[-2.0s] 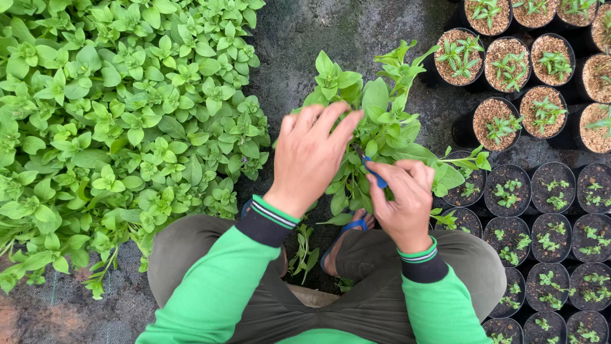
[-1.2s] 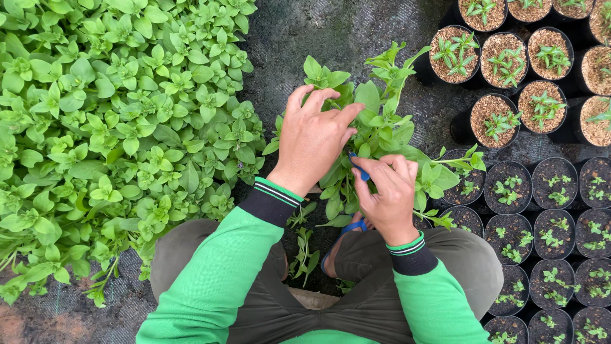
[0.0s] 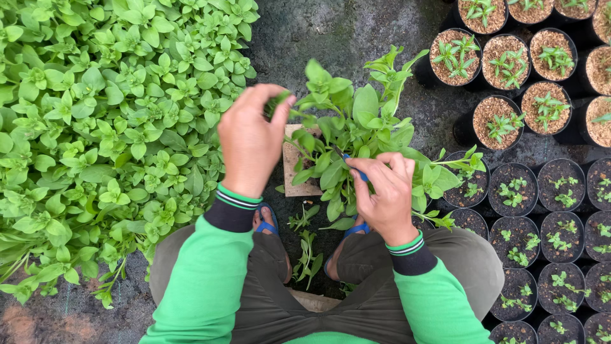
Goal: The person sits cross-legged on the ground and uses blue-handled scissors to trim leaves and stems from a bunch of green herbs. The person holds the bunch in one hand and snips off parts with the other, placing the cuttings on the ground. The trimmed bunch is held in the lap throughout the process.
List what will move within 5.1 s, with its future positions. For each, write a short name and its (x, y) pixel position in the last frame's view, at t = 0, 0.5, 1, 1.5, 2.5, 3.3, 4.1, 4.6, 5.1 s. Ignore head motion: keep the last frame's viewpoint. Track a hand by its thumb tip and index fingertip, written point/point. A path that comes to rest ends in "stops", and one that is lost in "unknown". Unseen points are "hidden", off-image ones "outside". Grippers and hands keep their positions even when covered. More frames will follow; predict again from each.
blue-handled cutting tool: (353, 166) (318, 172) (315, 167) (404, 167) (377, 180) (371, 183) stops
leafy green herb plant: (365, 139) (359, 139) (359, 140) (357, 143) (367, 131) (365, 126) stops
leafy herb sprig: hidden hidden (283, 136) (334, 252) hidden hidden hidden hidden hidden
left hand: (289, 99)/(282, 95) (267, 120)/(258, 116) (293, 143)/(284, 135) (325, 282)/(324, 251) (340, 188)/(336, 177) (337, 173)/(344, 156) (343, 173)/(342, 162) stops
right hand: (353, 171)/(350, 162) (328, 185)/(321, 175) (321, 174)/(314, 164) (406, 172)/(406, 163) (376, 187)/(377, 178) (370, 192)/(372, 182) stops

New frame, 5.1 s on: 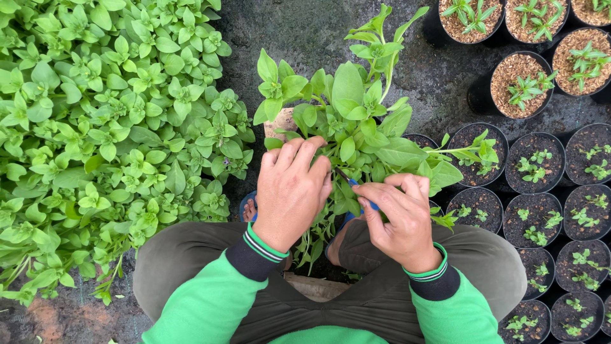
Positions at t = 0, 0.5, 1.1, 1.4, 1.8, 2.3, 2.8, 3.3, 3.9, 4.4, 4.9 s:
left hand: (327, 177)/(323, 167) (337, 169)/(337, 158) (329, 179)/(324, 168) (326, 180)/(324, 167) (325, 177)/(325, 166) (322, 177)/(325, 168) (321, 185)/(320, 172) (331, 179)/(330, 165) (332, 162)/(335, 157) (332, 159)/(335, 156) (332, 157)/(333, 148)
right hand: (363, 199)/(358, 188) (360, 202)/(355, 193) (359, 196)/(353, 186) (360, 198)/(354, 187) (359, 199)/(352, 188) (357, 199)/(350, 188) (359, 199)/(356, 189) (361, 198)/(361, 191) (355, 200)/(355, 192) (349, 190)/(347, 182) (355, 187)/(354, 176)

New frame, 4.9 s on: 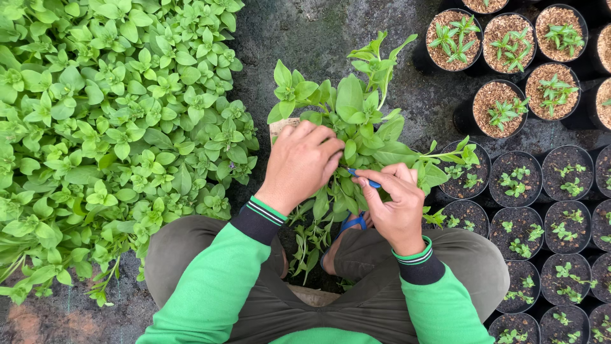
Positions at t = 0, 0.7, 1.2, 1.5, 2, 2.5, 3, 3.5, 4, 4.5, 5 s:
blue-handled cutting tool: (363, 178) (428, 175) (486, 161) (450, 218) (454, 178) (459, 134) (376, 197) (349, 199) (344, 193) (341, 191) (338, 189)
leafy green herb plant: (354, 136) (366, 142) (378, 146) (378, 146) (374, 141) (341, 140) (352, 142) stops
left hand: (338, 155)/(339, 147) (354, 78)/(368, 50) (318, 190)/(350, 179) (260, 87)/(266, 81) (279, 88)/(316, 100) (230, 85)/(231, 73) (338, 155)/(335, 154) stops
right hand: (358, 183)/(358, 172) (430, 178)/(431, 169) (479, 167)/(495, 153) (436, 221)/(459, 211) (391, 199)/(393, 172) (445, 144)/(463, 126) (374, 202)/(377, 194) (344, 204)/(346, 194) (341, 199)/(341, 189) (339, 196)/(338, 186) (335, 193)/(335, 183)

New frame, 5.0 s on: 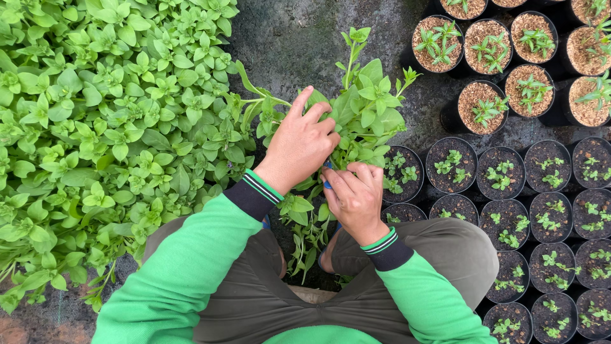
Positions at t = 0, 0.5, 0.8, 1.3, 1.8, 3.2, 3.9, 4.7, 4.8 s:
blue-handled cutting tool: (327, 174) (330, 174) (331, 175) (330, 172) (330, 172) (418, 167) (359, 180) (350, 169) (348, 166)
leafy green herb plant: (336, 133) (336, 134) (335, 134) (335, 134) (335, 133) (342, 126) (351, 130) stops
right hand: (325, 178)/(324, 168) (327, 178)/(326, 169) (328, 179)/(328, 168) (328, 176)/(328, 167) (328, 176)/(327, 168) (412, 174)/(421, 164) (355, 184)/(356, 173) (347, 173)/(349, 162) (345, 172)/(348, 160)

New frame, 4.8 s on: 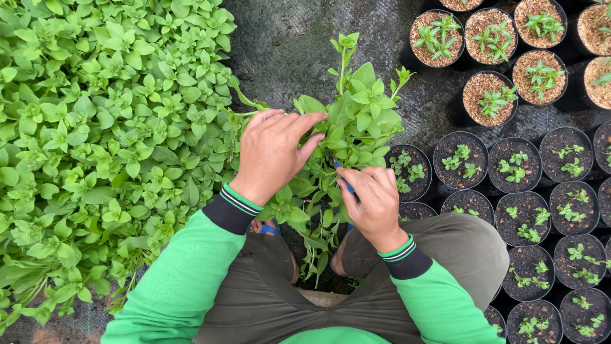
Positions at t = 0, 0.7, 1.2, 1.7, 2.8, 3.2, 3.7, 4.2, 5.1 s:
blue-handled cutting tool: (342, 175) (335, 171) (368, 178) (357, 182) (355, 178) (351, 179) (348, 178) (361, 178) (338, 190)
left hand: (321, 136)/(322, 115) (318, 136)/(319, 116) (327, 181)/(339, 154) (323, 159)/(328, 152) (321, 158)/(320, 156) (321, 159)/(319, 157) (319, 162)/(319, 158) (319, 209)/(316, 192) (295, 177)/(293, 169)
right hand: (340, 180)/(340, 169) (334, 178)/(334, 165) (366, 180)/(368, 170) (354, 186)/(354, 177) (352, 183)/(353, 172) (349, 184)/(349, 172) (346, 182)/(346, 170) (359, 183)/(359, 173) (337, 195)/(335, 188)

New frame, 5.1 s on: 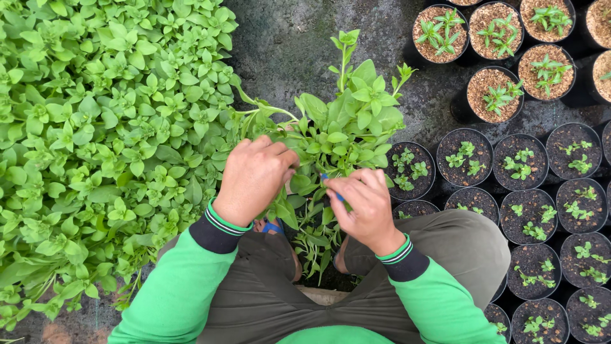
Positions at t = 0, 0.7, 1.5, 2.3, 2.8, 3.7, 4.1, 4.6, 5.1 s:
blue-handled cutting tool: (331, 186) (326, 179) (299, 178) (384, 150) (387, 150) (402, 113) (376, 151) (367, 167) (350, 163)
leafy green herb plant: (334, 130) (332, 131) (331, 129) (333, 130) (330, 113) (314, 137) (315, 142) (314, 147) (318, 148)
left hand: (290, 174)/(287, 166) (294, 175)/(290, 170) (274, 210)/(279, 187) (279, 216)/(289, 212) (277, 123)/(290, 113) (200, 111)/(202, 102) (319, 153)/(328, 141) (303, 149)/(313, 146) (326, 124)/(329, 119)
right hand: (331, 191)/(329, 184) (328, 186)/(323, 176) (310, 194)/(301, 181) (387, 158)/(388, 147) (389, 158)/(391, 142) (399, 120)/(398, 108) (375, 152)/(374, 144) (368, 172)/(364, 161) (362, 178)/(352, 165)

